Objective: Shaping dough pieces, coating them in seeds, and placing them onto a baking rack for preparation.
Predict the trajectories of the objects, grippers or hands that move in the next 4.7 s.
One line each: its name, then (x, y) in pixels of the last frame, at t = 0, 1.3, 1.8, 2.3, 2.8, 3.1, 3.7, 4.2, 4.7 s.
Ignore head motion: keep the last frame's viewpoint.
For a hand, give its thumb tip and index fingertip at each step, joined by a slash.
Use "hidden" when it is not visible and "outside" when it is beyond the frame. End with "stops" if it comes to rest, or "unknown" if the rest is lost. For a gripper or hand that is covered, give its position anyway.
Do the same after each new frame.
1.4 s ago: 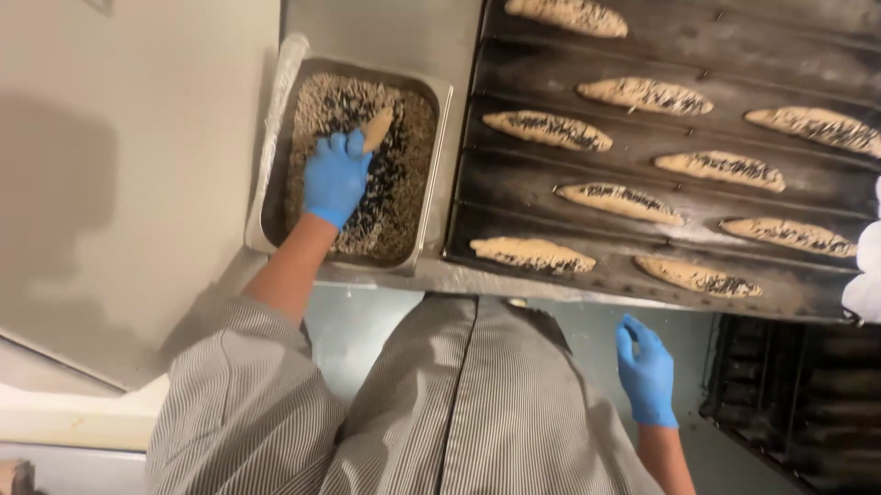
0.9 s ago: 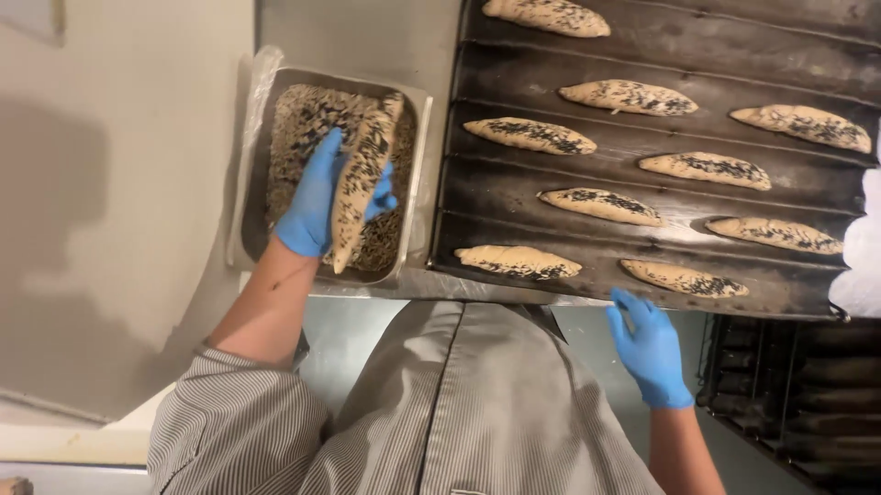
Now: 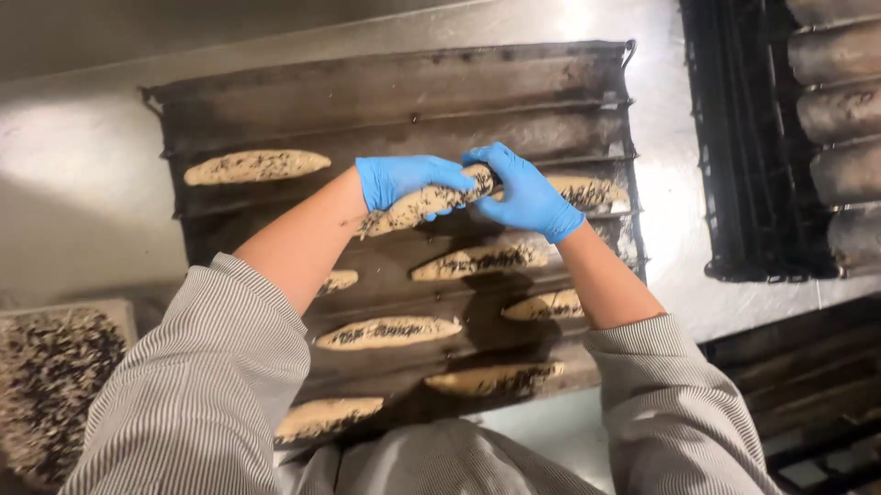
seed-coated dough loaf: (427, 202) (459, 161) (435, 166) (457, 139) (467, 135) (466, 142) (455, 139) (477, 129) (586, 112)
black grooved baking tray with loaves: (406, 241) (428, 241) (396, 232) (413, 239) (424, 231) (429, 251) (427, 249) (429, 255) (507, 247)
left hand: (471, 182)/(472, 193) (249, 363)/(261, 340) (188, 314)/(213, 291) (290, 100)/(286, 49) (306, 74)/(306, 84) (304, 83)/(311, 91) (305, 86)/(291, 99) (285, 81)/(269, 91) (456, 52)/(440, 74)
right hand: (475, 196)/(466, 155) (369, 428)/(349, 457) (383, 401)/(369, 385) (387, 418)/(380, 403) (384, 418)/(369, 405) (386, 429)/(373, 416) (386, 428)/(366, 419) (363, 432)/(353, 424) (425, 440)/(430, 423)

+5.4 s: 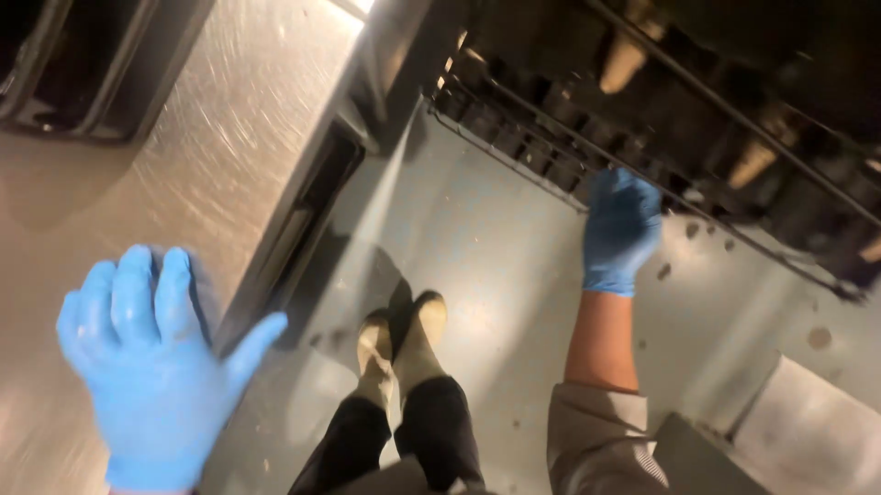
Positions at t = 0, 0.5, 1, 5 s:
empty grooved baking tray: (530, 148) (538, 128) (525, 155) hidden
right hand: (634, 202)/(634, 185) (574, 172)/(553, 134) (533, 243)/(515, 232) outside

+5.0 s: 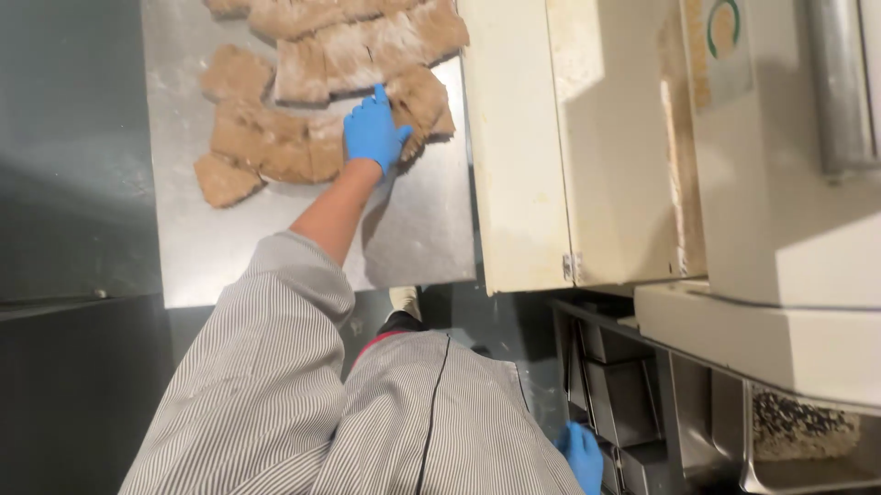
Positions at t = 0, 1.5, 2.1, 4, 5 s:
brown dough piece: (417, 104) (448, 194) (495, 233) outside hidden
flour-covered dough piece: hidden (294, 88) (294, 88) (314, 96) (458, 232)
left hand: (411, 124)/(374, 78) (387, 111)/(396, 116) (493, 126)/(507, 90) (323, 105)/(306, 92) (381, 161)/(433, 173)
right hand: (568, 461)/(564, 451) (489, 142)/(477, 155) (562, 155)/(506, 165) (861, 100)/(880, 73) (556, 251)/(536, 227)

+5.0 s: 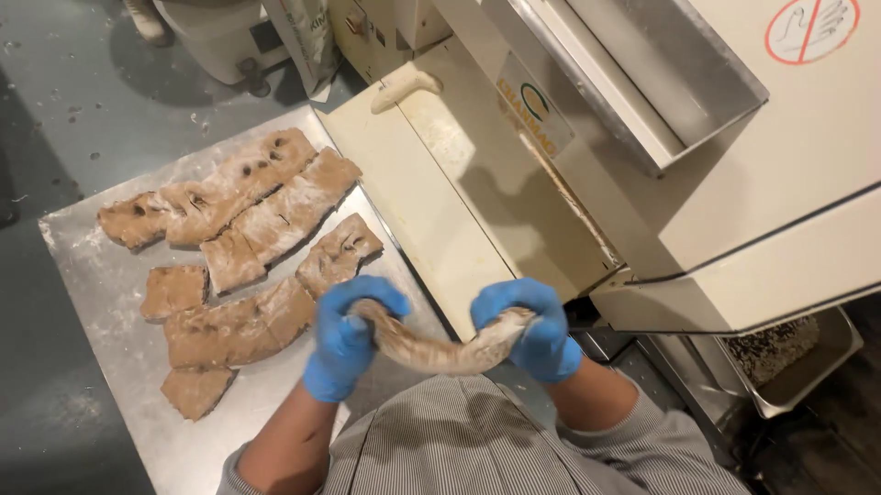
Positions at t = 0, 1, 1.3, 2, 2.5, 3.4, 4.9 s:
flour-covered dough piece: (440, 352) (483, 264) (470, 295) (655, 40) (588, 70) hidden hidden
brown dough piece: (241, 330) (241, 330) (241, 330) (241, 330) (228, 330) (201, 358) (345, 287)
left hand: (357, 325)/(396, 303) (472, 278)/(459, 263) (463, 282)/(461, 274) (219, 301)/(182, 303) (261, 314)/(241, 306) (237, 356)/(224, 337) (305, 286)/(311, 276)
right hand: (517, 324)/(494, 307) (517, 255)/(513, 247) (480, 298)/(492, 284) (686, 28)/(675, 4) (614, 138)/(613, 128) (330, 296)/(322, 296) (448, 256)/(430, 246)

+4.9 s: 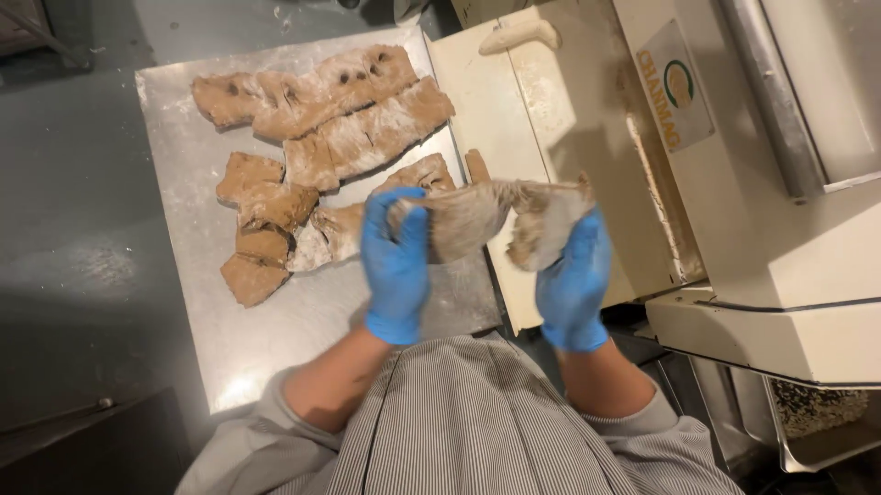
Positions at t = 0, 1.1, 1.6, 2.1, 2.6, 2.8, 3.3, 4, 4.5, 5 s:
brown dough piece: (489, 220) (510, 269) (529, 273) (530, 256) (841, 68) (823, 36) hidden hidden hidden hidden
brown dough piece: (427, 175) (427, 175) (427, 175) (427, 175) (427, 175) (427, 175) (427, 175) (461, 208) (517, 238) (573, 322)
left hand: (422, 209)/(423, 201) (489, 263)/(483, 228) (488, 255)/(490, 231) (496, 263)/(502, 220) (466, 255)/(453, 216) (420, 273)/(411, 243) (368, 295)/(361, 271) (435, 257)/(409, 200) (484, 210)/(490, 206) (535, 279)/(559, 267)
right hand: (572, 220)/(548, 205) (525, 275)/(538, 232) (503, 277)/(546, 223) (504, 279)/(518, 242) (878, 33)/(874, 29) (851, 19)/(855, 28) (477, 132)/(471, 121) (475, 207)/(478, 198) (552, 224)/(537, 219) (632, 314)/(568, 267)

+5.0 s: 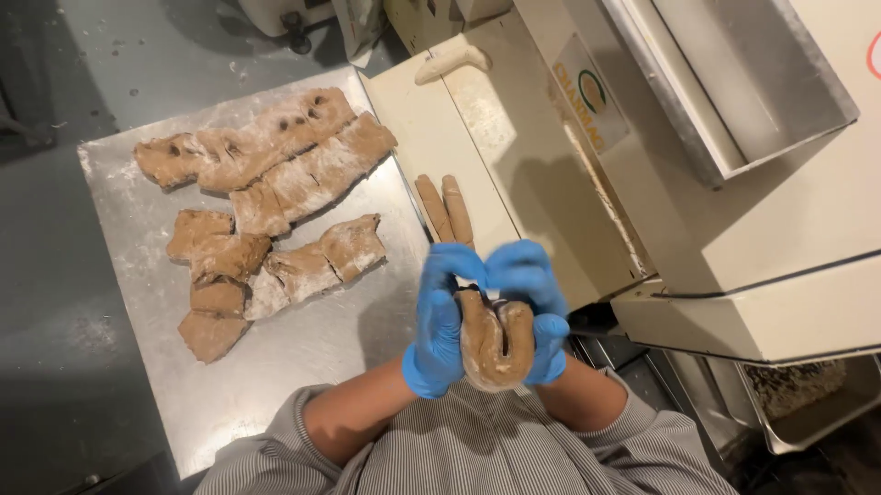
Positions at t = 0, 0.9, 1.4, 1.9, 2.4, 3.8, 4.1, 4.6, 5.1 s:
brown dough piece: (496, 341) (513, 242) (499, 291) (475, 289) (732, 25) hidden hidden hidden hidden
rolled brown dough log: (457, 210) (457, 210) (457, 210) (457, 210) (457, 210) (380, 337) (387, 331) (398, 364) (397, 360)
left hand: (457, 302)/(491, 284) (497, 270)/(469, 236) (484, 267)/(482, 248) (452, 268)/(453, 261) (387, 285)/(376, 257) (371, 323)/(353, 299) (378, 333)/(338, 311) (385, 396)/(375, 356) (389, 417)/(393, 386)
right hand: (544, 327)/(491, 285) (532, 246)/(525, 226) (491, 289)/(504, 263) (454, 312)/(461, 282) (719, 13)/(713, 12) (377, 337)/(369, 310) (386, 332)/(391, 291) (416, 376)/(413, 324) (419, 373)/(405, 333)

